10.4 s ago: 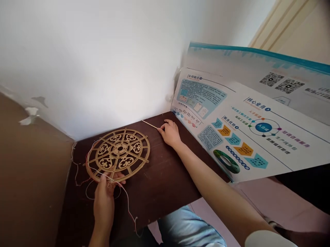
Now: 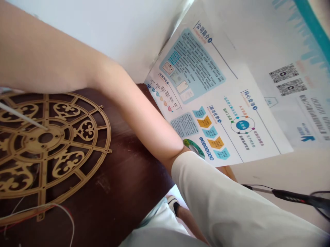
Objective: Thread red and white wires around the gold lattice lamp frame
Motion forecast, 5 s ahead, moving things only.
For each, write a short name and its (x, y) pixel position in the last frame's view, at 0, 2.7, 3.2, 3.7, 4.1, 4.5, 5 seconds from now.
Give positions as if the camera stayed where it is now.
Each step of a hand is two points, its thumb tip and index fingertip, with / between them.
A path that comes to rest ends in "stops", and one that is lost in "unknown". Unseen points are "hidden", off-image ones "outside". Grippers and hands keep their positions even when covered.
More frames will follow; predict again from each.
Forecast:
gold lattice lamp frame: (45, 139) (45, 139) (45, 139) (47, 147) (90, 131) (105, 112) (100, 123)
red and white wires: (44, 206) (44, 206) (44, 206) (44, 206) (89, 152) (37, 116) outside

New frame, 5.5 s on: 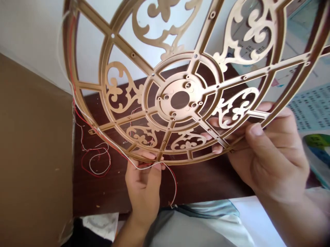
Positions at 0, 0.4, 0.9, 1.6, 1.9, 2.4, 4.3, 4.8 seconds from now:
gold lattice lamp frame: (180, 99) (182, 98) (181, 99) (182, 99) (182, 100) (183, 97) (165, 99) (168, 101)
red and white wires: (93, 126) (93, 126) (91, 127) (92, 131) (92, 131) (101, 125) (91, 166) (94, 144)
left hand: (157, 158)/(153, 158) (155, 161)/(153, 158) (156, 159)/(153, 160) (157, 159)/(154, 158) (157, 158)/(154, 157) (156, 159)/(155, 157) (158, 174)/(148, 146) (157, 171)/(141, 141)
right hand: (247, 126)/(256, 112) (244, 126)/(257, 111) (245, 125)/(257, 110) (244, 126)/(261, 109) (243, 125)/(259, 110) (248, 124)/(259, 109) (169, 152)/(167, 155) (177, 150)/(176, 154)

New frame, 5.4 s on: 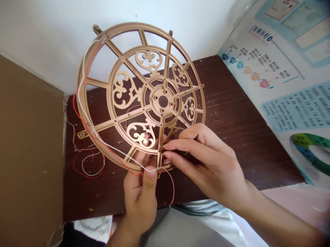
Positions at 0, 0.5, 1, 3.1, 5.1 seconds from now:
gold lattice lamp frame: (163, 102) (163, 101) (163, 101) (170, 103) (194, 124)
red and white wires: (92, 130) (94, 129) (94, 129) (92, 143) (133, 117)
left hand: (150, 165)/(147, 137) (148, 163)/(146, 137) (148, 164)/(147, 137) (157, 172)/(149, 145) (151, 173)/(160, 159)
right hand: (167, 153)/(164, 150) (169, 153)/(164, 151) (171, 153)/(162, 154) (179, 151)/(184, 155) (181, 165)/(177, 164)

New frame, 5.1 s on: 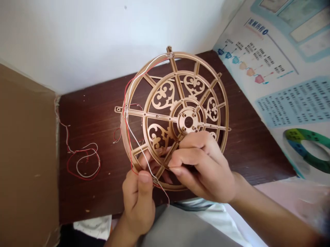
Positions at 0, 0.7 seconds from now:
left hand: (145, 174)/(155, 158) (139, 161)/(154, 143)
right hand: (174, 166)/(170, 164) (248, 132)/(233, 155)

